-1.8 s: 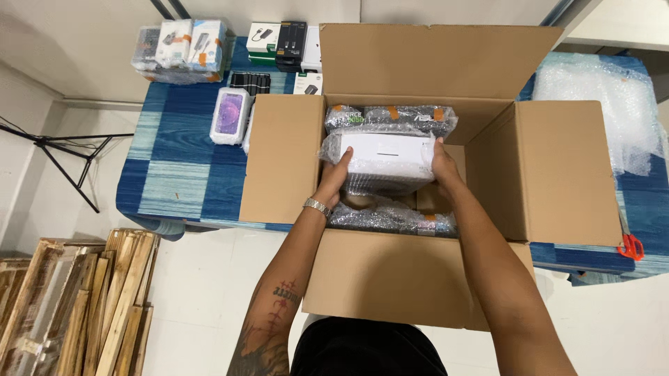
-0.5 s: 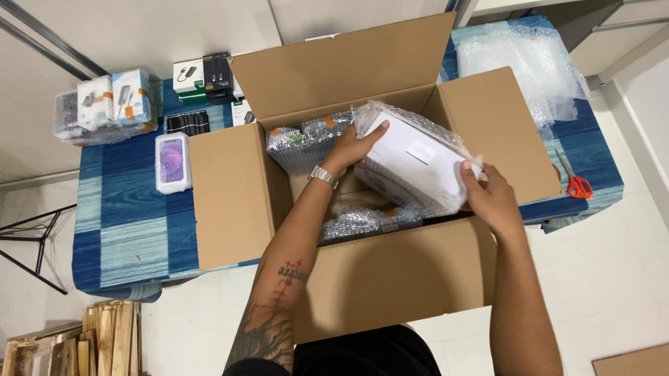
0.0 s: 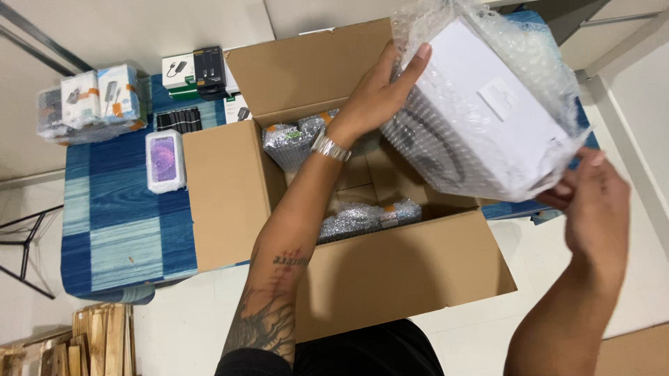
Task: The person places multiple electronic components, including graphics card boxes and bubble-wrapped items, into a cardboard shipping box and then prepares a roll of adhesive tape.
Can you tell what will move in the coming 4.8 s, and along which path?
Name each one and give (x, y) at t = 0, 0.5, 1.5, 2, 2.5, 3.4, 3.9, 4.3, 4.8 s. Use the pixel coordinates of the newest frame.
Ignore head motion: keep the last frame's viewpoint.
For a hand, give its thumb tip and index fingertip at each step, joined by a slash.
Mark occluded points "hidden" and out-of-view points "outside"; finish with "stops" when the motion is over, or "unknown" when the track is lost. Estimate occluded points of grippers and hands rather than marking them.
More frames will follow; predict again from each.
bubble-wrapped white headphone box: (481, 110) (461, 106) (421, 148) (416, 146) (418, 146) (413, 146) (418, 151) stops
left hand: (426, 48)/(419, 36) (427, 32)/(401, 33) (432, 109)/(407, 97) (412, 147)/(405, 117) (424, 150)/(417, 105) (414, 142)/(422, 100) (343, 223)/(350, 207) (333, 220)/(337, 211) (155, 255)/(161, 251)
right hand: (597, 151)/(563, 147) (529, 177)/(525, 167) (437, 177)/(454, 180) (430, 188)/(453, 170) (427, 183)/(443, 156) (417, 193)/(434, 150) (379, 213)/(377, 199) (379, 220)/(374, 207) (217, 246)/(216, 230)

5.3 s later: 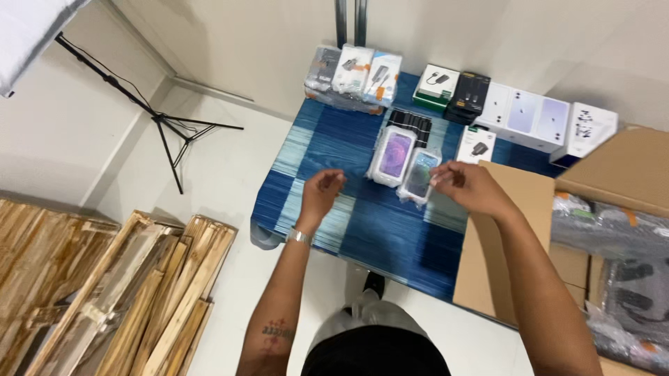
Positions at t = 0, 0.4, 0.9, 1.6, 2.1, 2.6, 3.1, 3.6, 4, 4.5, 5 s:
wrapped white and orange charger box: (353, 70) (353, 70) (358, 70) (363, 77) (317, 124) (327, 144) stops
wrapped blue and white adapter box: (383, 77) (383, 77) (389, 80) (392, 96) (354, 139) (360, 160) (359, 149) stops
small bubble-wrapped dark gray box: (324, 67) (324, 67) (324, 67) (324, 67) (324, 67) (324, 67) (326, 75) (330, 91) (328, 189) (342, 212) (343, 201)
left hand: (342, 177)/(343, 172) (327, 125)/(321, 121) (357, 90)/(340, 80) (355, 91)/(347, 85) (307, 137)/(301, 133) (317, 151)/(306, 139) (317, 91)/(312, 91) (315, 110)/(312, 106) (310, 206)/(311, 201) (326, 224)/(326, 220) (306, 146)/(306, 149)
right hand: (435, 188)/(434, 174) (397, 127)/(402, 121) (382, 103)/(405, 106) (389, 108)/(397, 119) (354, 150)/(366, 165) (351, 174)/(364, 186) (347, 112)/(354, 110) (343, 117)/(348, 113) (339, 211)/(345, 207) (353, 230)/(359, 229) (362, 170)/(363, 172)

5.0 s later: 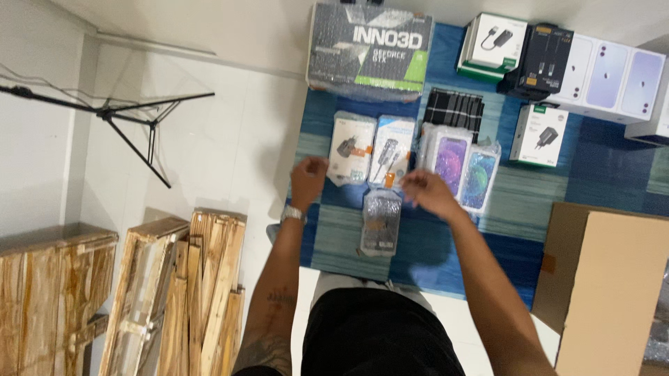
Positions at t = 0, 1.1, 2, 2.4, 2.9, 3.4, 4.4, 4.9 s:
bubble-wrapped INNO3D graphics card box: (369, 50) (386, 27) outside outside outside outside (668, 252) outside
left hand: (325, 160)/(323, 161) (326, 42)/(316, 40) (644, 299)/(626, 264) outside outside outside (616, 234)/(592, 222) (649, 243)/(645, 239)
right hand: (403, 185)/(402, 183) (436, 70)/(447, 60) outside outside outside outside outside outside

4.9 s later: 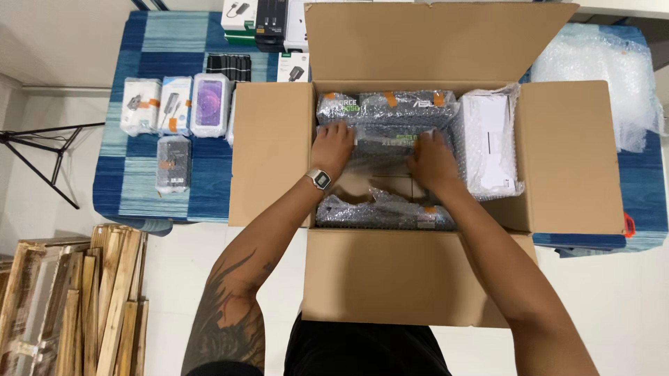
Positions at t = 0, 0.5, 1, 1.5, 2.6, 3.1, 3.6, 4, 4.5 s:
bubble-wrapped purple iPhone box: (210, 104) (210, 104) (210, 104) (210, 104) (210, 104) (210, 104) (224, 118) (225, 117) (194, 78)
left hand: (349, 138)/(347, 136) (344, 144)/(343, 145) (343, 147)/(343, 137) (313, 172)/(310, 160) (125, 160)/(134, 158) (174, 124)/(176, 122) (211, 115)/(213, 119) (212, 121)/(213, 112) (167, 71)/(174, 66)
right hand: (409, 160)/(423, 143) (409, 161)/(417, 139) (404, 161)/(409, 139) (339, 163)/(336, 149) (206, 122)/(210, 109) (216, 101)/(236, 99) (222, 120)/(242, 117) (228, 120)/(243, 119) (212, 84)/(221, 83)

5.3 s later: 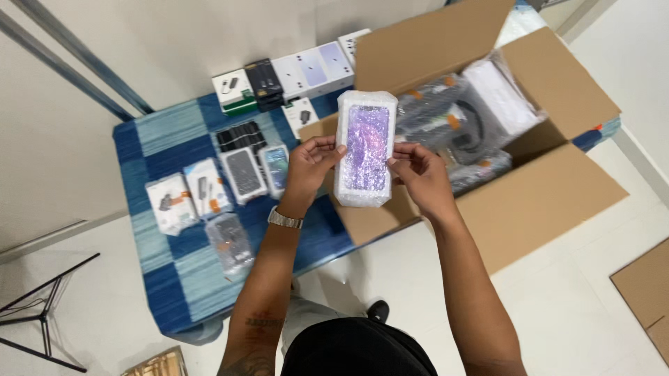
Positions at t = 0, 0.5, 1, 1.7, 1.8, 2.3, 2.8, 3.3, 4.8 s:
bubble-wrapped purple iPhone box: (366, 148) (465, 138) (487, 93) (495, 87) (489, 86) (476, 93) (475, 99) (466, 112) (464, 117)
left hand: (346, 147)/(339, 138) (451, 139)/(435, 124) (465, 99)/(454, 82) (449, 117)/(448, 99) (429, 139)/(426, 123) (419, 148)/(420, 134) (420, 150)/(421, 136) (423, 147)/(423, 135) (464, 140)/(464, 105)
right hand: (389, 161)/(392, 147) (486, 152)/(485, 138) (509, 91)/(512, 79) (504, 81)/(510, 80) (493, 79)/(502, 76) (472, 102)/(490, 97) (482, 119)/(468, 72) (469, 130)/(463, 101) (493, 123)/(494, 123)

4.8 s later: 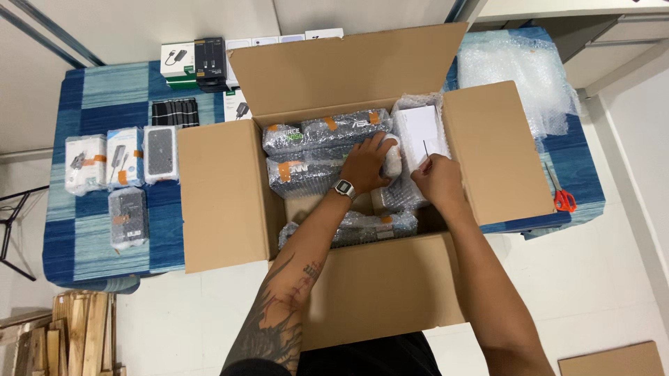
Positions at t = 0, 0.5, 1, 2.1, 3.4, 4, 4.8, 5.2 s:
small bubble-wrapped dark gray box: (129, 217) (129, 217) (129, 217) (129, 217) (129, 217) (137, 215) (136, 225) (140, 226)
left hand: (387, 181)/(394, 143) (389, 176)/(394, 159) (397, 181)/(392, 151) (383, 172)/(384, 161) (88, 263)/(99, 259) (122, 232)/(122, 221) (121, 231)/(127, 225) (128, 234)/(134, 224)
right hand: (418, 172)/(422, 173) (416, 172)/(418, 172) (418, 171)/(422, 170) (400, 189)/(398, 179) (149, 244)/(151, 237) (161, 231)/(176, 216) (157, 237)/(172, 227) (160, 250)/(175, 234)

